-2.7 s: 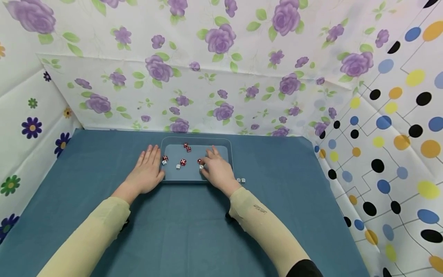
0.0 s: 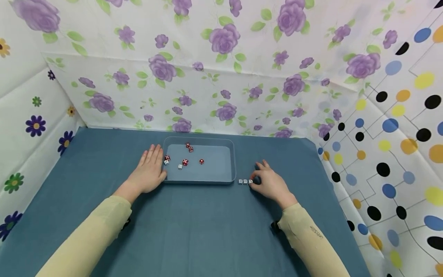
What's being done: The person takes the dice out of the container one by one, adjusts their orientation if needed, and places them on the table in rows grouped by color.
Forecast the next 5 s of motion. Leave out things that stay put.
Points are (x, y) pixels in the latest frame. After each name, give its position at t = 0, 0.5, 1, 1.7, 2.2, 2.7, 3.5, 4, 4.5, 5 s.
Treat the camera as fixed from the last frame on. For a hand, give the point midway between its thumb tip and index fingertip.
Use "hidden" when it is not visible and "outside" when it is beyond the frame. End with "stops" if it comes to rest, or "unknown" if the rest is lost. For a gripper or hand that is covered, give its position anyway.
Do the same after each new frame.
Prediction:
right hand: (247, 182) (247, 182) (247, 182) (247, 182) (247, 180) (243, 179) (225, 169) (204, 169) (189, 170) (179, 165)

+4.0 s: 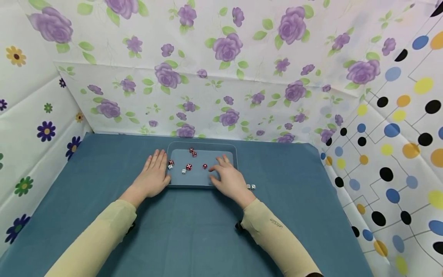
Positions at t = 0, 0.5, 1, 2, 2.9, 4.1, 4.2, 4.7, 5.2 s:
right hand: (207, 173) (193, 174) (183, 169) (180, 170) (183, 170) stops

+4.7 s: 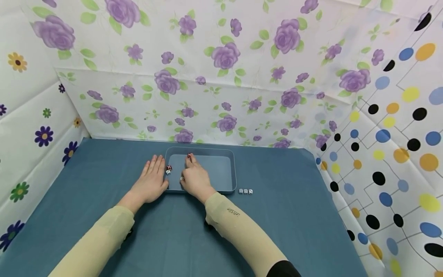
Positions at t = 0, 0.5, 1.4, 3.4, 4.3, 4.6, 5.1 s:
white die: (181, 178) (181, 177) (198, 172) (256, 186) (255, 190) stops
right hand: (183, 178) (182, 177) (196, 174) (252, 187) stops

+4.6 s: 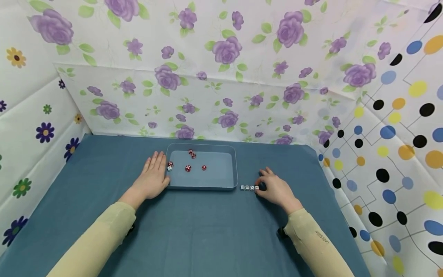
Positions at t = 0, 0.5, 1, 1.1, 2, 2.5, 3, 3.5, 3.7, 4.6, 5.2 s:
right hand: (252, 188) (252, 187) (251, 181) (250, 178) (216, 167) (193, 171) (181, 171) (173, 168) (171, 168) (169, 171) (169, 171)

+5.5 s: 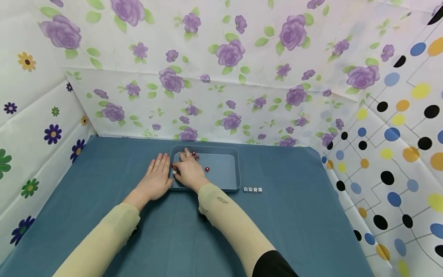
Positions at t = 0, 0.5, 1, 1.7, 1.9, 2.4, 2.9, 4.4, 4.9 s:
white die: (174, 172) (180, 169) (198, 168) (229, 168) (236, 171) (247, 176) (256, 178) (265, 189) (265, 189)
right hand: (174, 172) (180, 169) (196, 169) (226, 169) (232, 172) (243, 177) (252, 180) (262, 190) (262, 190)

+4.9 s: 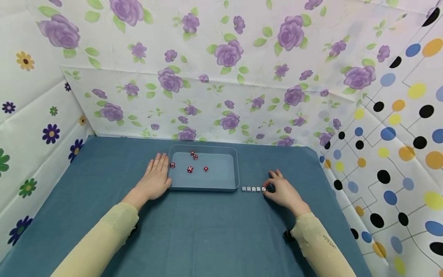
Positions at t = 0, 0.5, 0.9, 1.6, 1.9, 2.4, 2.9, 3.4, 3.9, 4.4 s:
right hand: (260, 190) (260, 190) (260, 189) (257, 180) (252, 176) (229, 175) (204, 172) (194, 169) (189, 167) (188, 169)

